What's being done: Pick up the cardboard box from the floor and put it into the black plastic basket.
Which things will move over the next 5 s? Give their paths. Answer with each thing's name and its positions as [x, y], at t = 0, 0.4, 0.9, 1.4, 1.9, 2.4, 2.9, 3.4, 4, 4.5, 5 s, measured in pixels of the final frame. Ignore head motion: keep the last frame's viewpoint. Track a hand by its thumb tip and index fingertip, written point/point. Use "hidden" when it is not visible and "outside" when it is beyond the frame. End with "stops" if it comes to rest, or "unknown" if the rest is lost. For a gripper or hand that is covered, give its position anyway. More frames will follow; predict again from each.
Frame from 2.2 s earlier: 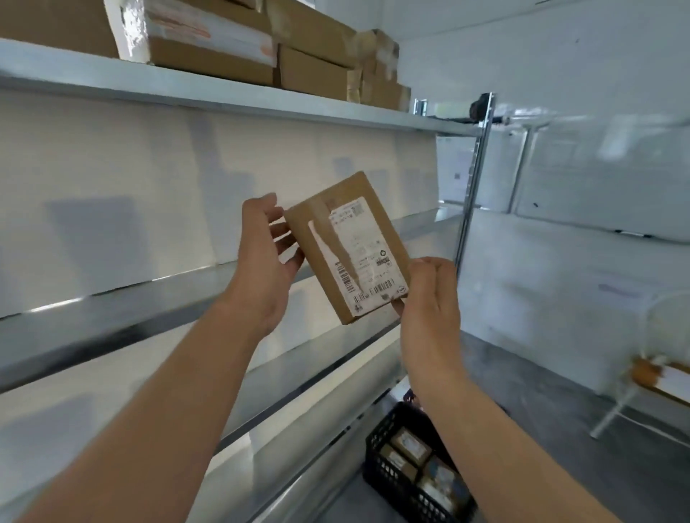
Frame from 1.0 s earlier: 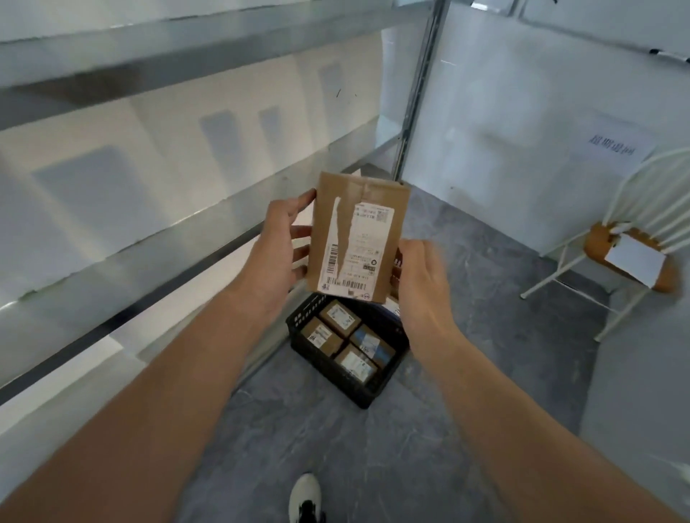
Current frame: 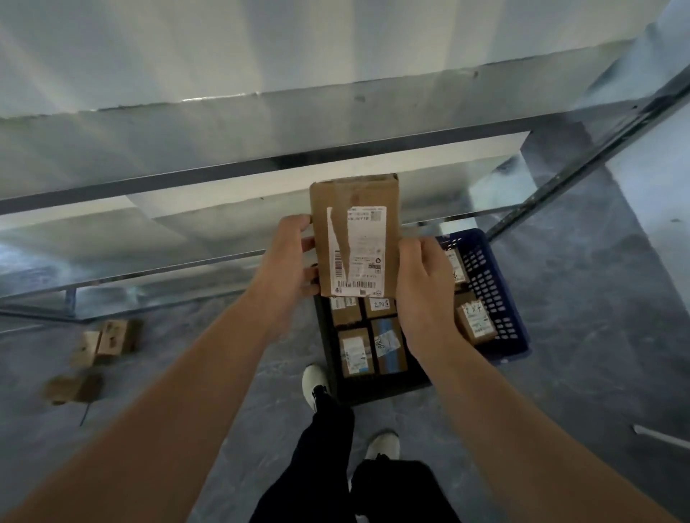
cardboard box with red-printed tape: [356, 237] [361, 273] [352, 300] [344, 296] stops
left hand: [306, 213]/[336, 221] [333, 257]/[350, 264] [339, 298]/[349, 303] [336, 294]/[336, 298] [339, 289]/[347, 293] [331, 262]/[348, 274] [454, 176]/[417, 159] unknown
right hand: [406, 244]/[396, 254] [392, 272]/[389, 278] [373, 298]/[372, 305] [358, 295]/[354, 301] [355, 292]/[348, 295] [347, 262]/[339, 273] [557, 164]/[489, 220] unknown

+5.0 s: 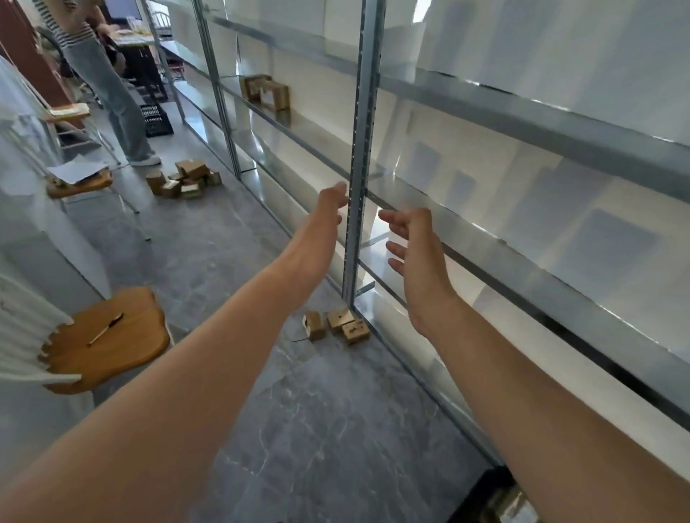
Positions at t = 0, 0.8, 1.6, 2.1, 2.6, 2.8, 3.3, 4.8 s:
cardboard box with black logo: [355, 331] [355, 331] [355, 331] [356, 330] [355, 328] [354, 317] [343, 266] outside
left hand: [339, 180]/[353, 193] [357, 204]/[363, 216] [344, 281]/[348, 290] [346, 307]/[350, 316] [337, 305]/[342, 314] [335, 296]/[342, 305] [321, 241]/[327, 251] outside
right hand: [400, 208]/[372, 214] [378, 210]/[369, 216] [356, 287]/[349, 292] [361, 309]/[358, 319] [363, 310]/[357, 319] [363, 301]/[361, 311] [356, 244]/[355, 252] outside

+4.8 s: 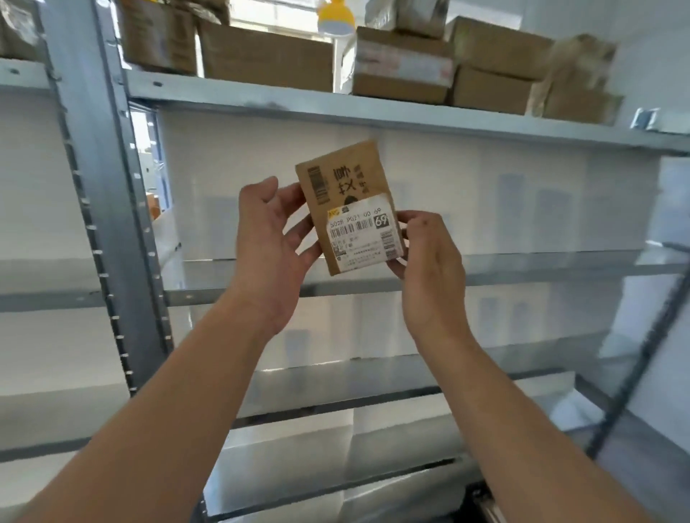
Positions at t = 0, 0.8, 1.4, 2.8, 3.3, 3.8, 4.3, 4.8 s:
cardboard box with black logo: [349, 207] outside outside [617, 408] [562, 469] [543, 507] [534, 515] [543, 507]
left hand: [272, 185]/[314, 187] [630, 291]/[672, 288] [674, 328]/outside [593, 399]/[598, 401] [542, 458]/[549, 462] [525, 494]/[533, 497] [523, 501]/[531, 508] [533, 496]/[543, 502]
right hand: [417, 220]/[392, 224] outside outside [624, 405]/[614, 405] [569, 464]/[565, 467] [548, 500]/[543, 503] [538, 504]/[528, 508] [546, 499]/[540, 502]

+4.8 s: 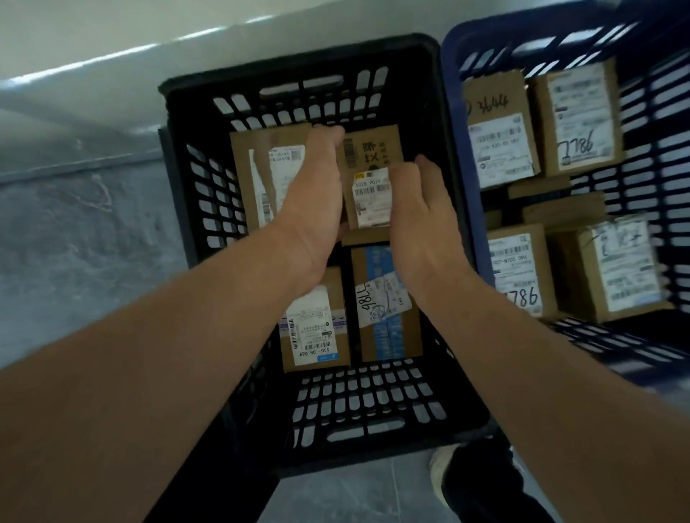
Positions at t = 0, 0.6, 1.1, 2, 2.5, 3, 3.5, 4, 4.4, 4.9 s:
cardboard box with black logo: [371, 183] [360, 193] stops

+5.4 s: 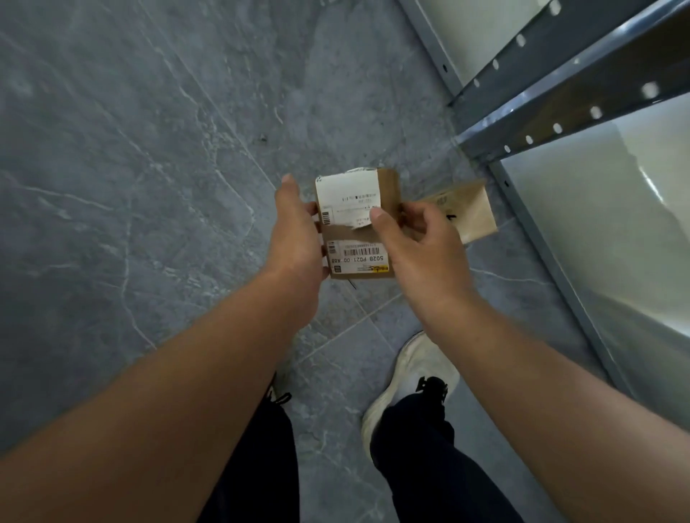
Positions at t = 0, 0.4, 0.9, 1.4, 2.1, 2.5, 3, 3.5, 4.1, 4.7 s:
cardboard box with torn white label: [358, 223] [349, 181] hidden hidden hidden hidden hidden hidden hidden hidden
left hand: [290, 178]/[342, 205] outside/[252, 32] unknown
right hand: [375, 209]/[389, 207] [434, 158]/[460, 148] unknown

